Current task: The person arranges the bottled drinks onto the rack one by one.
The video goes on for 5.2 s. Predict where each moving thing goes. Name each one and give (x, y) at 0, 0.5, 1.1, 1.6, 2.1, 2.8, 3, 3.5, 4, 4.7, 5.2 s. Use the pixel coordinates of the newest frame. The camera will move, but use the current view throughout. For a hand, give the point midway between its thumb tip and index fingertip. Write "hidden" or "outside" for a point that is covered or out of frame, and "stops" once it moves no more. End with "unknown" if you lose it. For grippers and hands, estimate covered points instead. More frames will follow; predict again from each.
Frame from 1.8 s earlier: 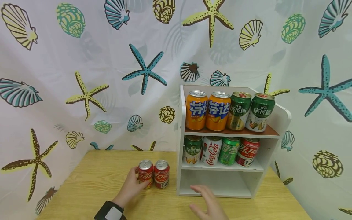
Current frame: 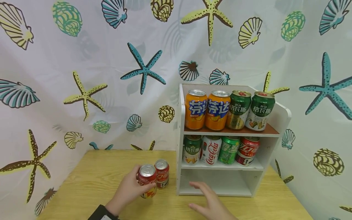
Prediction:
red Coca-Cola can with yellow print: (147, 181) (165, 186) (182, 191) (185, 193) (188, 193) (194, 188) (195, 187) (195, 186) stops
left hand: (155, 172) (172, 176) (188, 184) (191, 186) (190, 186) (177, 189) (175, 190) (172, 192) (171, 193) stops
right hand: (189, 189) (184, 186) (181, 188) (183, 190) (187, 189) (191, 183) (192, 182) (192, 180) (192, 179) (191, 177) (191, 176)

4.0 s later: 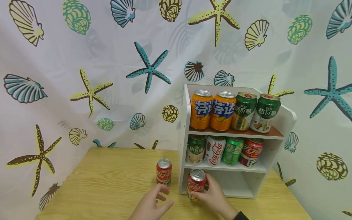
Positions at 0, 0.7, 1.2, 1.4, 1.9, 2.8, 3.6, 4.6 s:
red Coca-Cola can with yellow print: (196, 185) (195, 183) (195, 183) (195, 183) (194, 182) (191, 180) stops
left hand: (174, 192) (172, 192) (172, 192) (173, 193) (173, 194) (174, 197) (174, 197) (167, 187)
right hand: (194, 179) (194, 177) (194, 176) (194, 176) (194, 176) (191, 173) (190, 172) (195, 176)

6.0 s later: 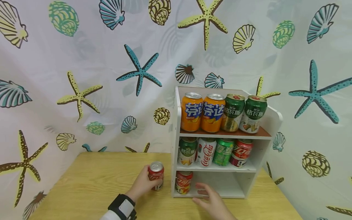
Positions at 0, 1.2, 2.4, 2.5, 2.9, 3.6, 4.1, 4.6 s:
red Coca-Cola can with dark print: (156, 176) (153, 181) (178, 194) (180, 194) (182, 195) (196, 191) (203, 187) (203, 186)
left hand: (160, 170) (160, 173) (184, 189) (185, 189) (187, 190) (177, 191) (170, 192) (164, 192)
right hand: (194, 188) (191, 186) (176, 192) (176, 192) (179, 193) (191, 187) (198, 183) (200, 182)

